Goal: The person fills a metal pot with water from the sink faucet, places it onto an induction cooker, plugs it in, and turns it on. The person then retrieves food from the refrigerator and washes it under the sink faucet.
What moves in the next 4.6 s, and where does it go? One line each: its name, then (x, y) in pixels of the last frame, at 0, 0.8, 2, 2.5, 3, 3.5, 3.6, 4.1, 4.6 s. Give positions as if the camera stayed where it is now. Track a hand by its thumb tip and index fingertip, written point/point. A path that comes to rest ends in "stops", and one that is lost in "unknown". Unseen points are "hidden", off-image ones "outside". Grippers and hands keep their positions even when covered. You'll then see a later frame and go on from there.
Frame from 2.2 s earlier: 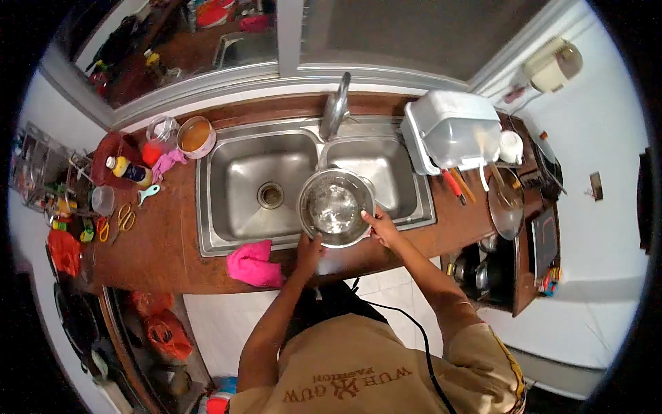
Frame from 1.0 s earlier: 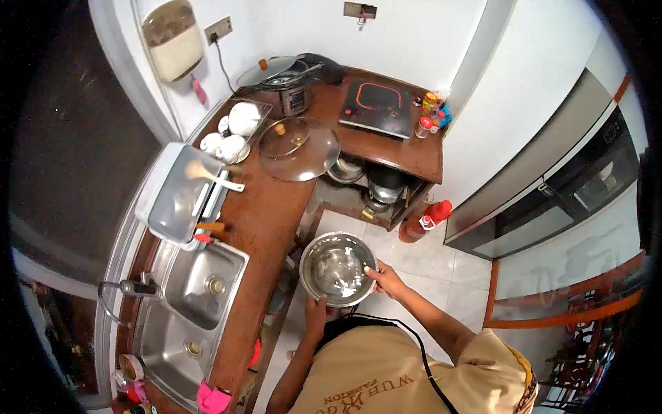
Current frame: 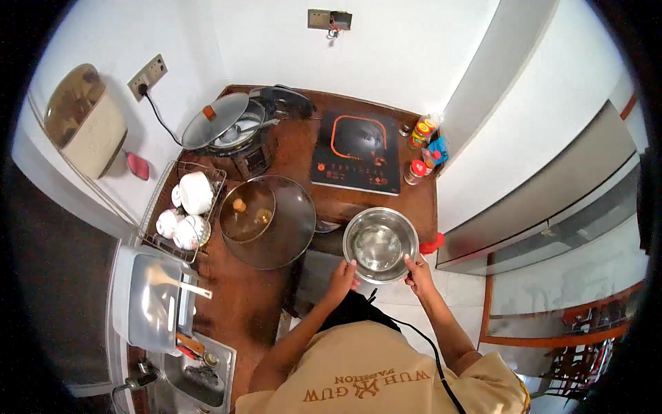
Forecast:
steel pot: (380, 245) (363, 148) (357, 133) stops
black power plug: hidden hidden hidden hidden (141, 169) (156, 100) (158, 88) (158, 71) (154, 72)
left hand: (355, 264)/(355, 262) (318, 260)/(316, 256) (278, 302)/(278, 298) (290, 317)/(289, 315) (284, 306)/(283, 303) (288, 307)/(288, 304) (286, 301)/(284, 299) (277, 285)/(278, 284) (269, 272)/(269, 272)
right hand: (407, 256)/(404, 256) (386, 152)/(383, 153) (196, 191)/(195, 189) (174, 185)/(173, 184) (154, 166)/(149, 165) (155, 105)/(160, 98) (156, 95)/(162, 87) (159, 76)/(165, 76) (156, 76)/(163, 73)

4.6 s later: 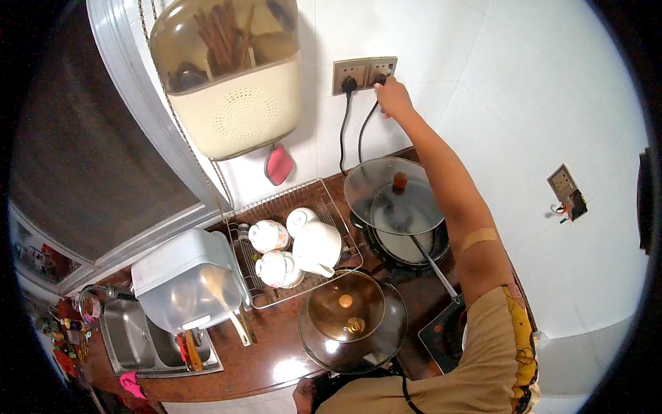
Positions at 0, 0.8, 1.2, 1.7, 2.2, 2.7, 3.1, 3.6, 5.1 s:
left hand: (315, 386)/(314, 379) (299, 385)/(301, 381) (293, 396)/(296, 393) (289, 389)/(293, 388) (308, 383)/(311, 380) (310, 381)/(312, 378) (298, 388)/(300, 387) (301, 396)/(306, 394) (323, 394)/(327, 392)
right hand: (377, 86)/(387, 89) (332, 274)/(342, 273) (356, 373)/(361, 368) (375, 186)/(382, 189) (377, 85)/(387, 90) (373, 82)/(387, 89) (313, 315)/(320, 312) (390, 408)/(390, 407) (477, 358)/(472, 358)

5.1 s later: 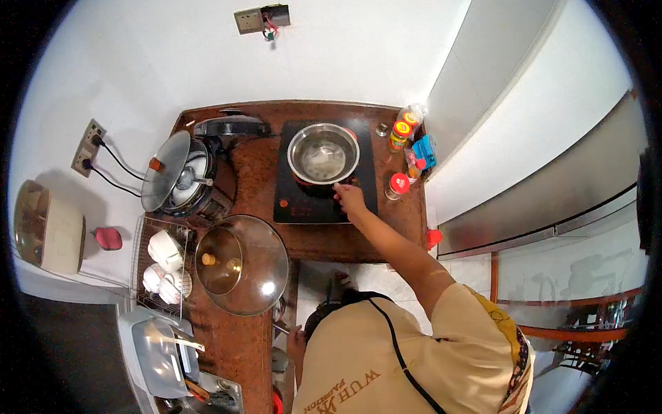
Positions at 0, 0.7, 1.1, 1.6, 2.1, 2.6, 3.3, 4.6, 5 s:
left hand: (297, 331)/(298, 327) (305, 331)/(306, 326) (307, 333)/(305, 328) (306, 332)/(306, 326) (311, 329)/(311, 324) (317, 328)/(317, 323) (335, 343)/(339, 340) (469, 363)/(467, 361) (512, 357)/(506, 357)
right hand: (336, 186)/(333, 190) (370, 219)/(366, 207) (365, 222)/(359, 207) (356, 217)/(349, 207) (353, 215)/(346, 206) (365, 224)/(363, 213) (410, 380)/(413, 378) (439, 400)/(436, 401) (431, 406)/(428, 407)

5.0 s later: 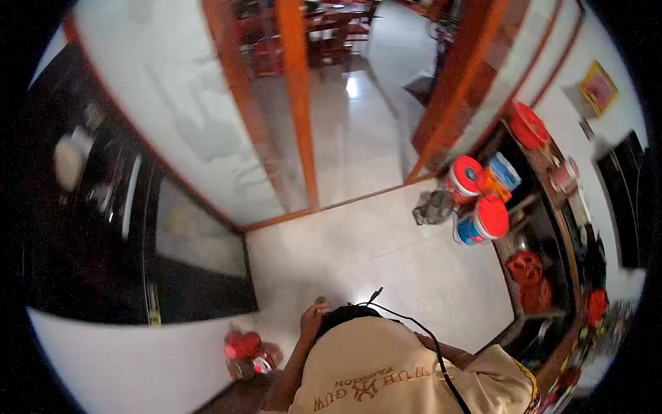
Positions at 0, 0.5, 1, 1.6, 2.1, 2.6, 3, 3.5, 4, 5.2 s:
left hand: (321, 309)/(324, 307) (349, 252)/(350, 253) (398, 185)/(396, 185) (385, 133)/(385, 134) (388, 98)/(388, 100) (381, 68)/(381, 70) (353, 51)/(353, 52) (326, 43)/(323, 45) (306, 34)/(306, 35) (263, 57)/(263, 58)
right hand: (412, 341)/(414, 341) (403, 298)/(404, 299) (434, 200)/(432, 199) (392, 118)/(390, 122) (375, 82)/(372, 84) (355, 49)/(354, 53) (329, 37)/(331, 40) (307, 34)/(308, 36) (292, 28)/(291, 30) (214, 31)/(210, 31)

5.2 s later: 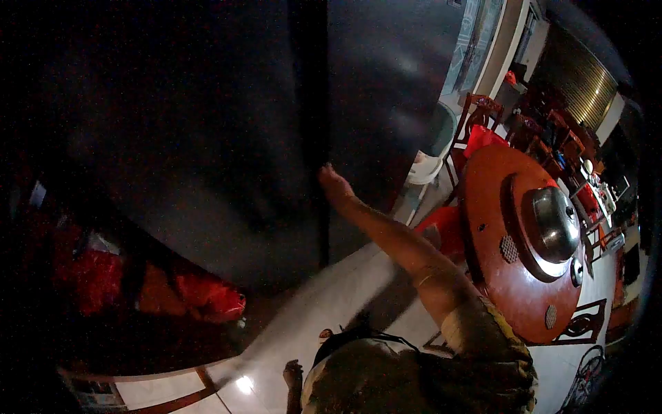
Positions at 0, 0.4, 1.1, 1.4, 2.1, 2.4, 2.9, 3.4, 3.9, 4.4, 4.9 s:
dark refrigerator door: (383, 114) (372, 112) (405, 126) (464, 132) (483, 147) (485, 152) (486, 139) (472, 149) stops
left hand: (297, 363)/(299, 361) (326, 367)/(325, 363) (328, 347)/(328, 343) (331, 344)/(331, 341) (333, 346)/(331, 344) (323, 343)/(322, 340) (315, 321)/(314, 318) (291, 313)/(291, 310) (311, 299)/(311, 300) (314, 293)/(314, 294) (310, 284)/(311, 284)
right hand: (328, 184)/(321, 173) (319, 169)/(310, 167) (383, 230)/(383, 223) (427, 248)/(428, 242) (465, 243)/(463, 238) (471, 237)/(472, 233) (477, 220)/(471, 218) (371, 256)/(372, 254) (319, 184)/(325, 176) (314, 173)/(316, 171) (332, 180)/(331, 173)

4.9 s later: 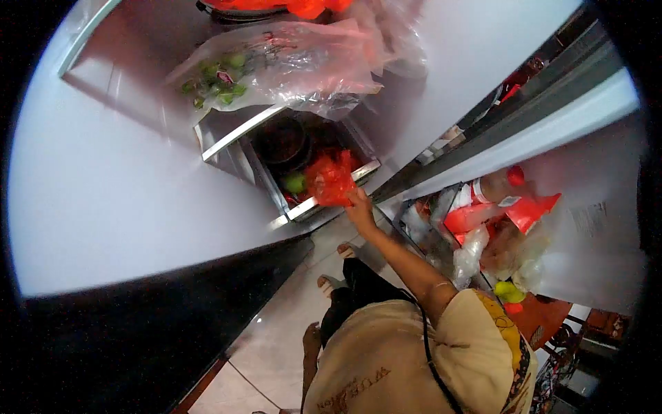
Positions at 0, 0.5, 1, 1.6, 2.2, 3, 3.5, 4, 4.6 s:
red plastic bag of food: (331, 179) (321, 279) (340, 304) (333, 327) (377, 323) (376, 326) (386, 330) (380, 322) (370, 318)
left hand: (318, 328)/(318, 323) (313, 299)/(313, 284) (330, 318)/(322, 301) (315, 345)/(315, 323) (349, 336)/(352, 318) (356, 337)/(362, 322) (359, 327)/(367, 318) (356, 329)/(367, 318) (351, 331)/(363, 321)
right hand: (346, 204)/(345, 194) (343, 293)/(336, 283) (351, 318)/(352, 304) (354, 331)/(362, 320) (418, 318)/(424, 314) (388, 362)/(384, 355) (421, 346)/(427, 334) (397, 333)/(393, 326) (372, 332)/(365, 320)

